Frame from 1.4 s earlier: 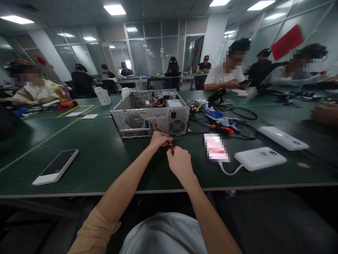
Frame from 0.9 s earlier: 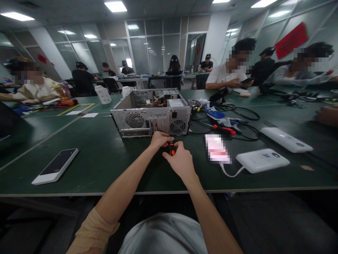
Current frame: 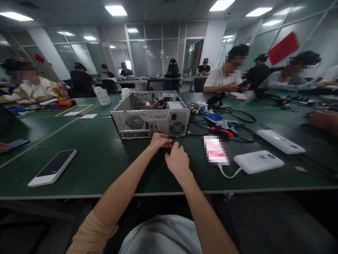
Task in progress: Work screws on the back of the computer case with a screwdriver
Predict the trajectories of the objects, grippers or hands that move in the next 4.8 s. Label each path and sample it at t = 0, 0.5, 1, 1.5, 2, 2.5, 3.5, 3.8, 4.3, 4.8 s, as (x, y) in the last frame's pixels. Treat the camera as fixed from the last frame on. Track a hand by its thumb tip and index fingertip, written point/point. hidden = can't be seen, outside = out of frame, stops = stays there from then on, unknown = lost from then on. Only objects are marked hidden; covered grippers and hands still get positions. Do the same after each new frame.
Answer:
orange and black screwdriver: (171, 146) (172, 147) (170, 146) (171, 147) (171, 149) (172, 151) (172, 147) (173, 149) (177, 133) (177, 128)
left hand: (174, 141)/(170, 138) (172, 142)/(170, 138) (172, 142)/(172, 140) (171, 142)/(171, 140) (173, 141)/(172, 140) (173, 143)/(172, 140) (173, 147)/(171, 140) (173, 147)/(171, 140) (178, 133)/(180, 129) (177, 127)/(179, 125)
right hand: (168, 153)/(173, 147) (175, 149)/(175, 150) (168, 150)/(171, 151) (170, 150)/(173, 151) (170, 152)/(173, 154) (168, 153)/(173, 148) (172, 152)/(173, 150) (172, 150)/(174, 150) (178, 136)/(177, 137) (178, 129)/(176, 132)

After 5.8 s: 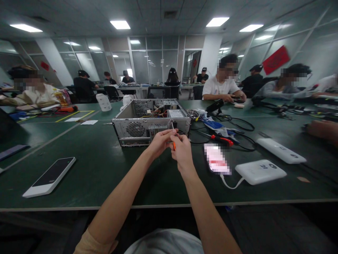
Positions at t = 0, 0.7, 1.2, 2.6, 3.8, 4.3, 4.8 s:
orange and black screwdriver: (174, 142) (174, 140) (178, 137) (178, 141) (181, 139) (176, 136) (176, 142)
left hand: (176, 131)/(178, 131) (174, 128)/(179, 129) (180, 123)/(180, 128) (176, 130)/(180, 131) (174, 126)/(178, 124) (173, 125)/(175, 124) (173, 127)/(176, 126)
right hand: (171, 134)/(177, 139) (176, 132)/(169, 137) (179, 143)/(181, 141) (173, 146)/(174, 139) (177, 139)/(177, 136) (176, 146)/(171, 140) (169, 145)/(176, 145)

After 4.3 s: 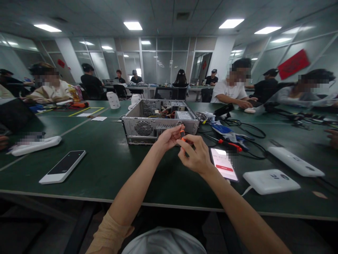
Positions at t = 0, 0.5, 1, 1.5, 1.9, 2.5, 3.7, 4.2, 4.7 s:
left hand: (181, 127)/(183, 126) (181, 128)/(184, 128) (181, 127)/(183, 127) (181, 129)/(184, 130) (182, 130)/(182, 137) (175, 127)/(174, 124) (179, 130)/(180, 127) (184, 130)/(184, 128) (180, 132)/(185, 125)
right hand: (184, 148)/(179, 141) (176, 147)/(183, 147) (182, 145)/(182, 143) (180, 144)/(187, 144) (183, 142)/(191, 141) (186, 141)/(190, 136) (185, 144)/(181, 138) (183, 140)/(190, 132) (185, 143)/(183, 138)

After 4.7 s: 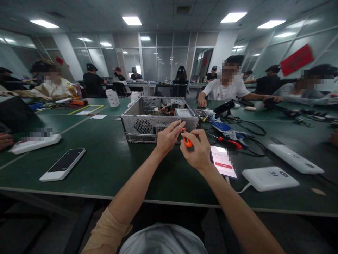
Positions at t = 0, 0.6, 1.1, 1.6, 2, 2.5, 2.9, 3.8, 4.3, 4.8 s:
right hand: (184, 141)/(182, 136) (184, 142)/(185, 138) (185, 145)/(179, 142) (181, 143)/(188, 138) (182, 143)/(187, 138) (185, 141)/(188, 137) (186, 142)/(182, 139) (182, 143)/(178, 140) (182, 141)/(185, 133) (185, 142)/(183, 140)

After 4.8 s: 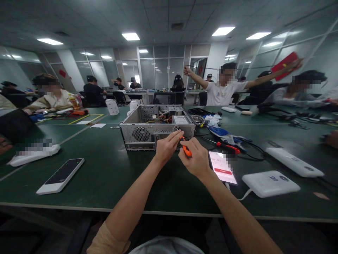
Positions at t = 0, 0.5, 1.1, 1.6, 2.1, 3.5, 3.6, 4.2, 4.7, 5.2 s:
right hand: (182, 148)/(180, 146) (177, 147)/(186, 141) (179, 147)/(180, 138) (179, 146)/(182, 145) (172, 151)/(174, 146) (181, 149)/(176, 146) (181, 151)/(173, 146) (177, 150)/(176, 145) (182, 152)/(174, 151) (179, 149)/(180, 146)

